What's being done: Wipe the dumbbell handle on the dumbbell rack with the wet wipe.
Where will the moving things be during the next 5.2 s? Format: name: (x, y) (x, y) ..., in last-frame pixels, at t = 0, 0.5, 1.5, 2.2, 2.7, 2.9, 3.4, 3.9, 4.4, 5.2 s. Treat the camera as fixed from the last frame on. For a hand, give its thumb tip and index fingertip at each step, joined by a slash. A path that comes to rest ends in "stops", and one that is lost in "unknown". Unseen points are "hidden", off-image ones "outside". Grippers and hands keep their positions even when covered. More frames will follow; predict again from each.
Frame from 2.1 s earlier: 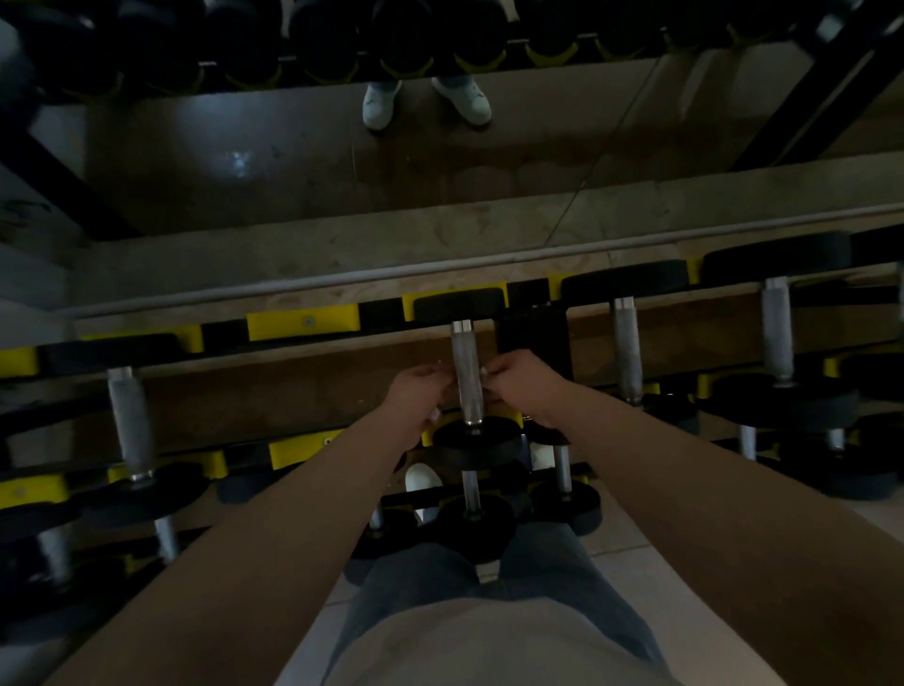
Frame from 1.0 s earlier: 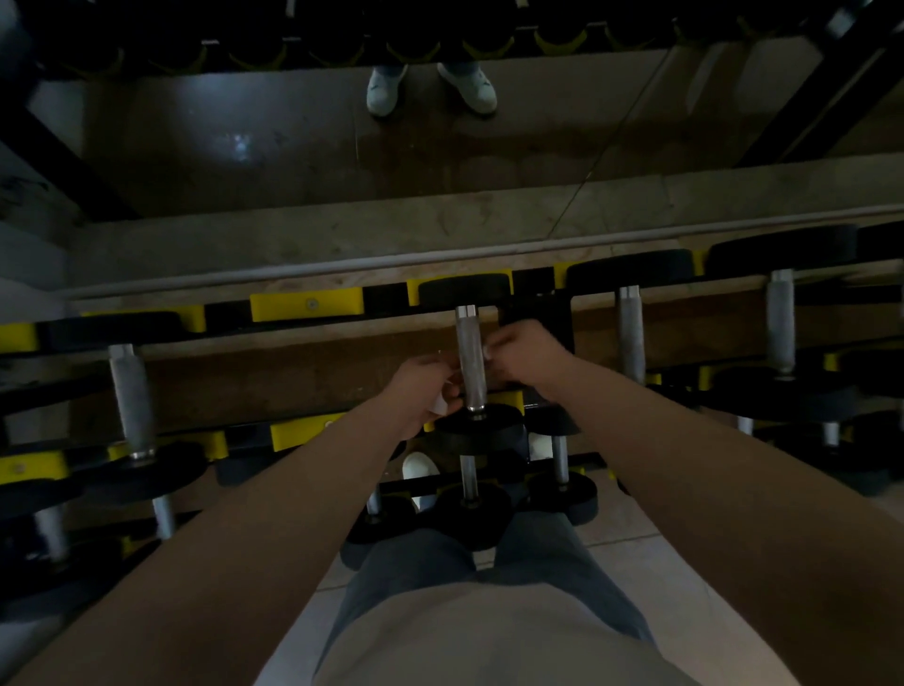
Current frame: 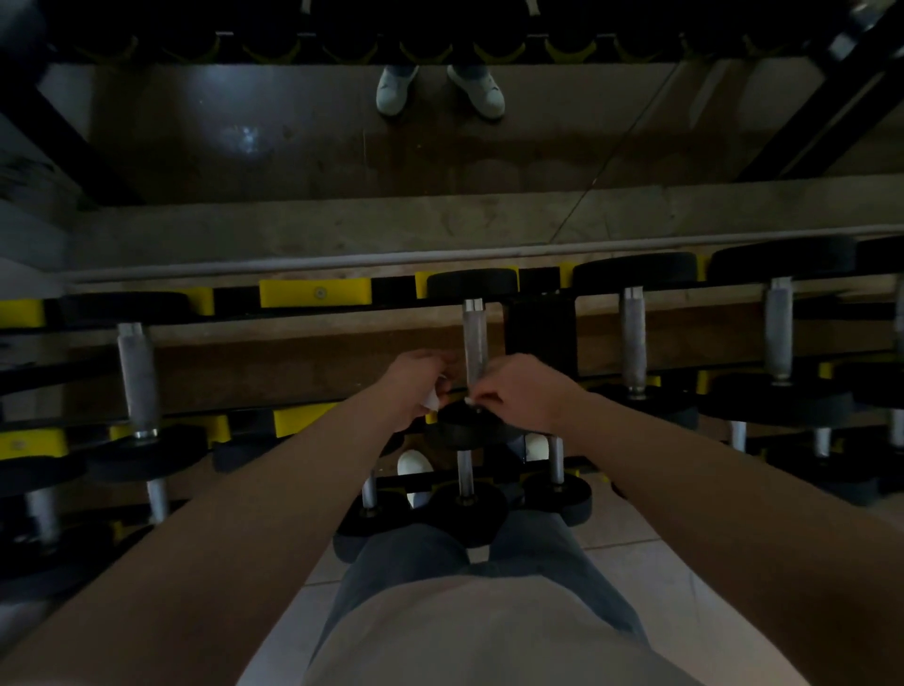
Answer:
small folded white wet wipe: (480, 374) (483, 381) (493, 385) (474, 329) hidden hidden hidden hidden (469, 361) (492, 325)
crumpled white wet wipe: (431, 400) (437, 406) (434, 401) (439, 327) hidden hidden hidden hidden (444, 355) hidden
left hand: (444, 366)/(455, 360) (456, 370)/(466, 365) (453, 365)/(465, 361) (471, 319)/(468, 318) (459, 388)/(457, 392) (453, 322)/(458, 317) (458, 347)/(473, 344) (460, 371)/(463, 378) (468, 361)/(468, 363) (495, 332)/(488, 334)
right hand: (475, 397)/(472, 399) (487, 383)/(488, 386) (496, 388)/(503, 401) (475, 329)/(474, 322) (496, 347)/(487, 346) (500, 346)/(491, 344) (521, 353)/(508, 351) (518, 363)/(505, 359) (504, 356)/(491, 354) (510, 354)/(499, 351)

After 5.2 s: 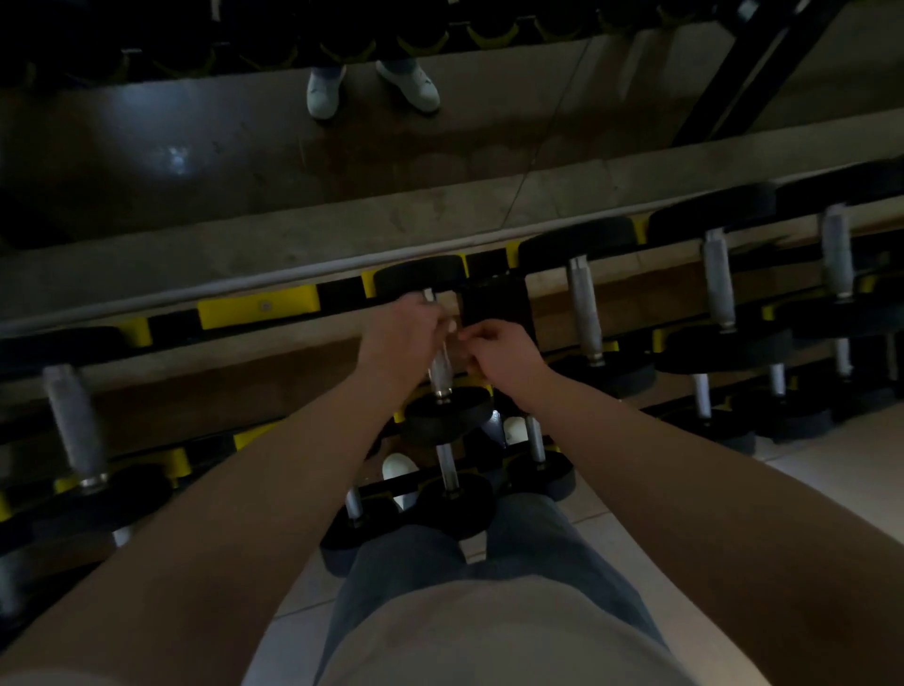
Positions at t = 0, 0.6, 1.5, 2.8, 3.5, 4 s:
small folded white wet wipe: (446, 314) (515, 309) (618, 302) (609, 314) hidden hidden
crumpled white wet wipe: hidden hidden (585, 309) (554, 327) stops
left hand: (449, 321)/(444, 324) (500, 347)/(498, 349) (622, 293)/(605, 301) (574, 319)/(578, 324) (577, 320)/(579, 316) (578, 319)/(572, 317)
right hand: (468, 340)/(456, 339) (500, 353)/(493, 346) (629, 299)/(617, 285) (613, 317)/(607, 319) (608, 340)/(598, 343) (600, 320)/(588, 318)

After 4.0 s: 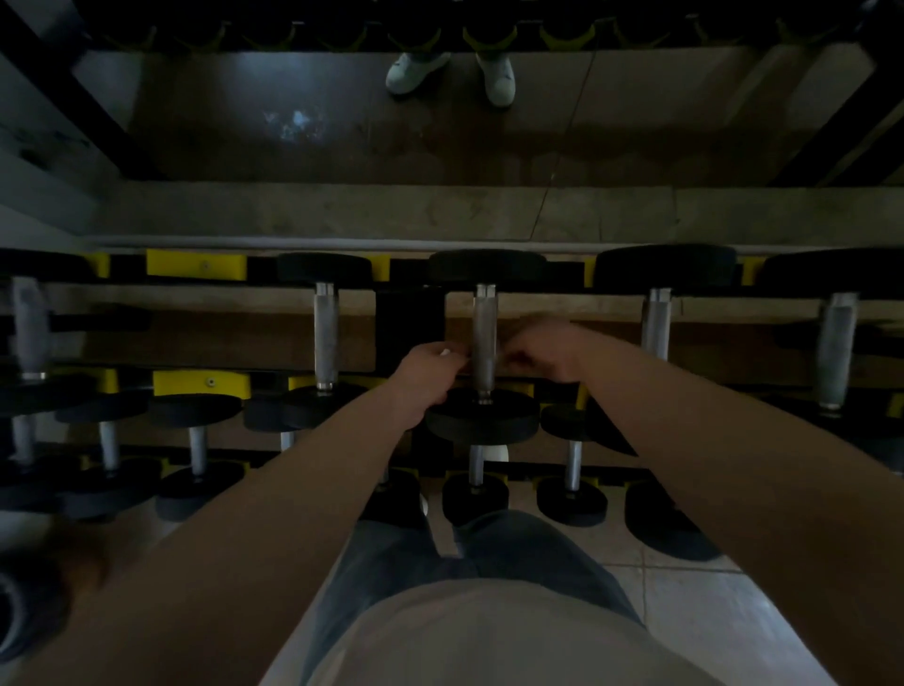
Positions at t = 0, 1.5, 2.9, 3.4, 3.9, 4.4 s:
small folded white wet wipe: hidden (478, 307) hidden hidden (497, 352) (475, 331)
left hand: (464, 348)/(470, 344) (452, 361)/(467, 351) (459, 362)/(468, 350) (462, 353)/(467, 348) (454, 349)/(470, 339) (474, 319)/(468, 313)
right hand: (501, 355)/(487, 349) (486, 309)/(477, 306) (498, 344)/(493, 335) (496, 344)/(489, 340) (495, 349)/(494, 345) (475, 336)/(470, 322)

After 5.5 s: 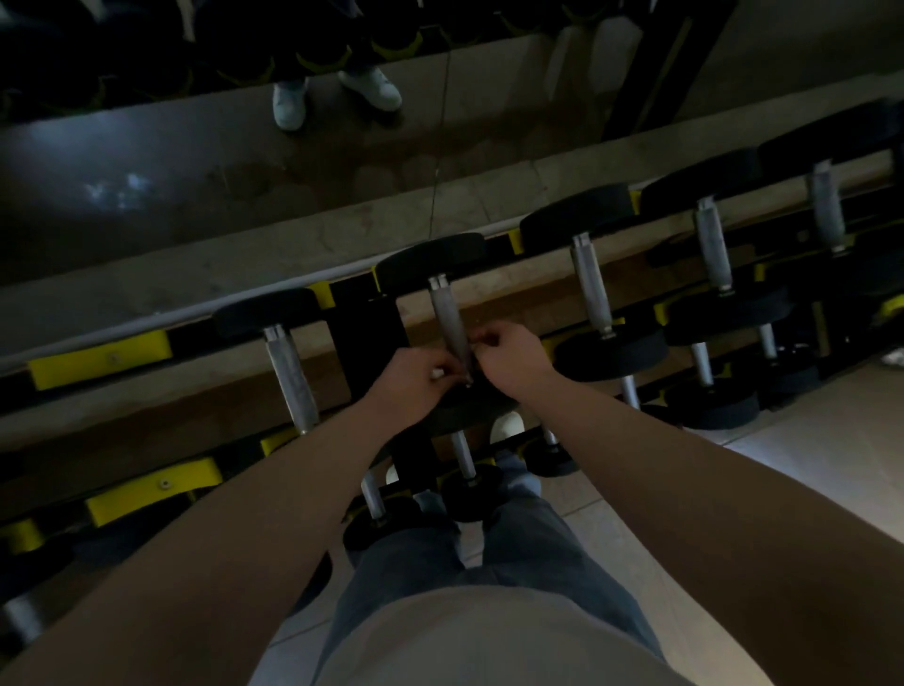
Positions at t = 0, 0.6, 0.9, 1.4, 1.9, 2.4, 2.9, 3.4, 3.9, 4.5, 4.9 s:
small folded white wet wipe: hidden hidden hidden hidden hidden hidden (438, 333) hidden hidden hidden (440, 355)
crumpled white wet wipe: (436, 372) (425, 350) (418, 326) (413, 311) (411, 326) (409, 346) (403, 327) (414, 324) (434, 343) (418, 321) (419, 341)
left hand: (459, 375)/(463, 378) (441, 355)/(444, 361) (434, 336)/(445, 335) (427, 319)/(442, 311) (437, 334)/(442, 328) (445, 348)/(443, 347) (435, 327)/(439, 329) (432, 337)/(438, 336) (452, 356)/(461, 353) (432, 338)/(439, 332) (436, 336)/(441, 343)
right hand: (477, 340)/(467, 333) (472, 344)/(466, 340) (477, 345)/(468, 343) (484, 340)/(476, 344) (481, 343)/(475, 352) (481, 343)/(474, 344) (480, 341)/(472, 343) (484, 340)/(475, 338) (490, 339)/(485, 344) stops

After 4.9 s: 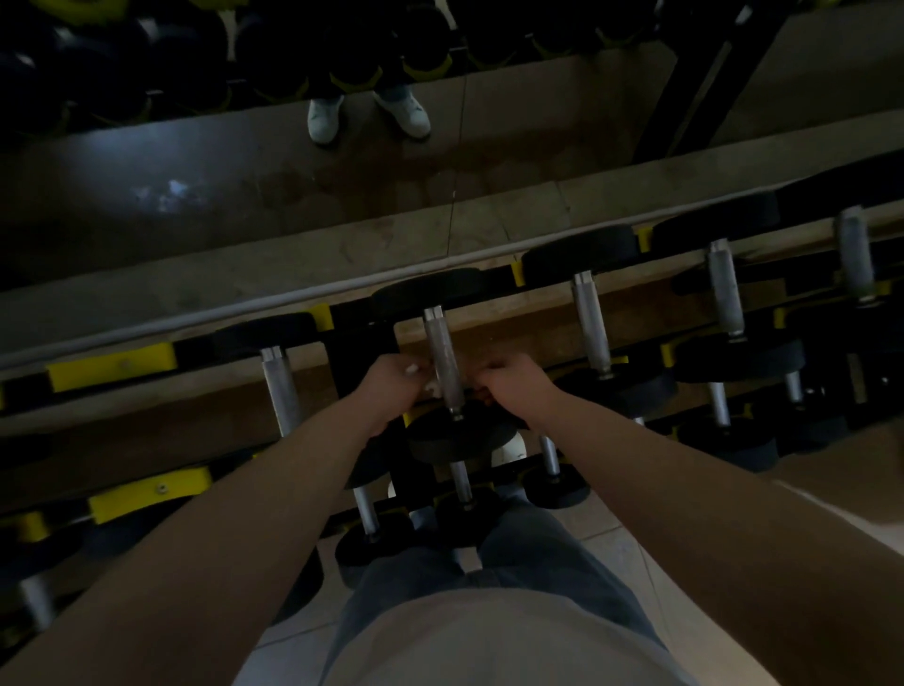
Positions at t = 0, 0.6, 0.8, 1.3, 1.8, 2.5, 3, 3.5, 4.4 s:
small folded white wet wipe: (431, 385) (438, 382) (441, 381) (442, 341) (436, 354) (489, 369) (582, 326) (608, 287) hidden
crumpled white wet wipe: (411, 369) (417, 393) (402, 370) (387, 374) (411, 369) (448, 360) (542, 324) (568, 326) (559, 337)
left hand: (428, 366)/(433, 373) (434, 400)/(437, 409) (438, 368)/(444, 365) (410, 360)/(418, 361) (414, 381)/(426, 382) (485, 350)/(485, 351) (590, 315)/(575, 318) (590, 328)/(605, 325) (580, 331)/(588, 328)
right hand: (479, 377)/(468, 378) (465, 375)/(456, 379) (443, 376)/(444, 373) (446, 342)/(439, 327) (441, 344)/(435, 344) (495, 372)/(497, 358) (590, 326)/(581, 317) (616, 286)/(613, 276) (616, 361)/(611, 363)

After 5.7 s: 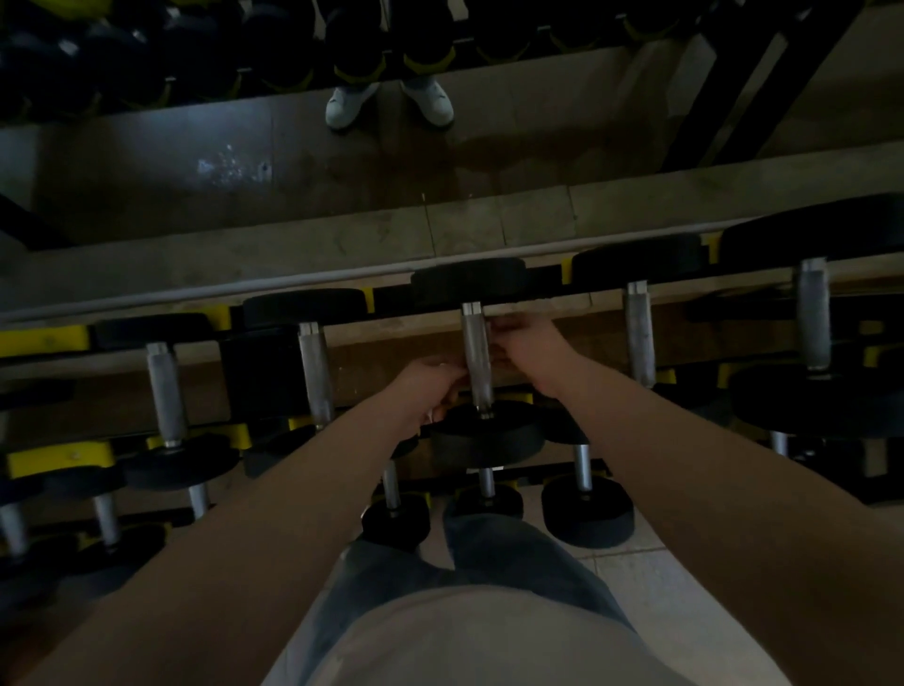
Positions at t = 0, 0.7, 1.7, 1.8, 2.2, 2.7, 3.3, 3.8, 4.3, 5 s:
small folded white wet wipe: hidden (470, 376) (460, 355) (464, 326) (492, 362) hidden hidden hidden (489, 331) (471, 400)
crumpled white wet wipe: (429, 414) (425, 411) (415, 418) (412, 418) (422, 415) (422, 414) (422, 413) (423, 409) (420, 414) (397, 435)
left hand: (463, 367)/(471, 371) (454, 363)/(465, 362) (423, 386)/(446, 369) (420, 385)/(445, 371) (432, 382)/(455, 368) (436, 379)/(457, 366) (439, 378)/(457, 368) (437, 374)/(456, 368) (438, 377)/(457, 368) (427, 402)/(447, 391)
right hand: (490, 336)/(478, 333) (470, 395)/(466, 398) (466, 354)/(460, 351) (472, 326)/(465, 319) (492, 361)/(485, 363) (494, 367)/(474, 360) (495, 348)/(472, 331) (496, 344)/(476, 327) (490, 336)/(479, 334) (471, 401)/(478, 401)

